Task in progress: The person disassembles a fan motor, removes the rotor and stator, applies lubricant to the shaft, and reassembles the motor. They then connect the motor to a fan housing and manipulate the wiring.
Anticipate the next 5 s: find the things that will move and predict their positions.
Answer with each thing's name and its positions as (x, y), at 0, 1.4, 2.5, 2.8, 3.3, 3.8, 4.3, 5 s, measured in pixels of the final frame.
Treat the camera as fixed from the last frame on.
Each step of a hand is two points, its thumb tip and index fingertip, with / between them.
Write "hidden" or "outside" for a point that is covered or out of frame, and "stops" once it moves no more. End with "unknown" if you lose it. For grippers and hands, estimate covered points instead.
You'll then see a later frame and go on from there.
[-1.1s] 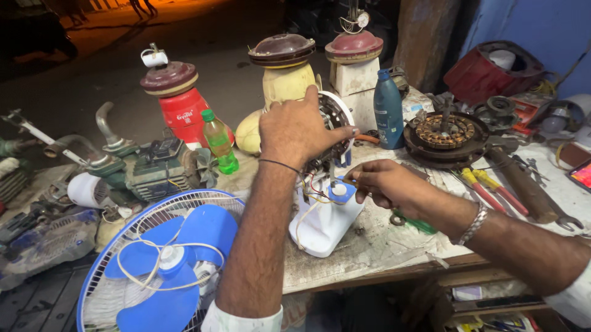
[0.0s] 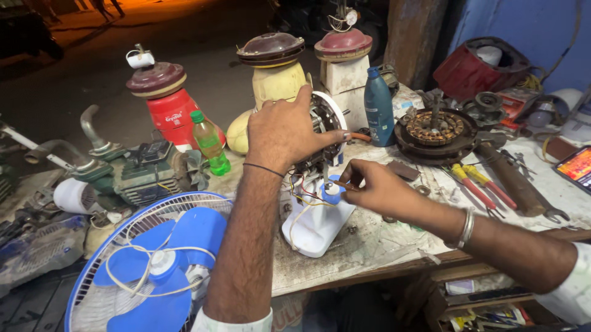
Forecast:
small amber-handled screwdriver: (345, 185) (340, 186) (373, 184) (380, 184) (396, 197) stops
metal fan motor on white and blue base: (321, 134) (321, 134) (323, 132) (315, 133) (304, 135) stops
bunch of thin coloured motor wires: (304, 192) (304, 192) (304, 192) (304, 192) (292, 189) (284, 186) (295, 198) (293, 202)
left hand: (345, 140)/(304, 96) (345, 142)/(305, 96) (344, 136)/(304, 91) (321, 132)/(297, 92) (302, 195)/(285, 184) (278, 200)/(272, 188) (292, 197)/(290, 188) (312, 214)/(302, 194)
right hand: (343, 190)/(340, 182) (338, 190)/(338, 181) (365, 185)/(362, 172) (374, 190)/(374, 176) (302, 224)/(300, 199) (297, 210)/(294, 184) (310, 208)/(315, 185) (340, 204)/(345, 191)

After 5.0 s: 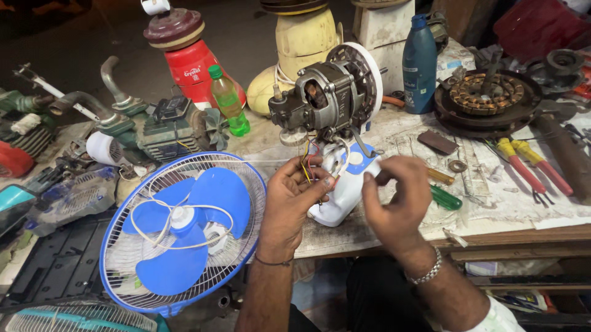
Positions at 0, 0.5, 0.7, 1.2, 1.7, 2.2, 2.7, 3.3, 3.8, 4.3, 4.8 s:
bunch of thin coloured motor wires: (312, 168) (308, 165) (307, 165) (307, 155) (304, 145) (315, 156) (327, 162) (324, 170) (328, 175) stops
left hand: (331, 182)/(322, 159) (330, 189)/(312, 162) (329, 187)/(308, 159) (319, 176)/(307, 148) (287, 150)/(291, 138) (314, 161)/(316, 151) (349, 204)/(347, 182) (323, 204)/(319, 192) (346, 206)/(332, 191) (326, 209)/(316, 199) (311, 204)/(299, 184)
right hand: (363, 173)/(370, 159) (325, 162)/(327, 146) (322, 159)/(319, 143) (323, 162)/(324, 147) (323, 161)/(320, 145) (325, 165)/(324, 149) (339, 174)/(344, 157) (351, 184)/(355, 174) (353, 196)/(355, 187) (361, 203)/(360, 194) (374, 196)/(370, 189)

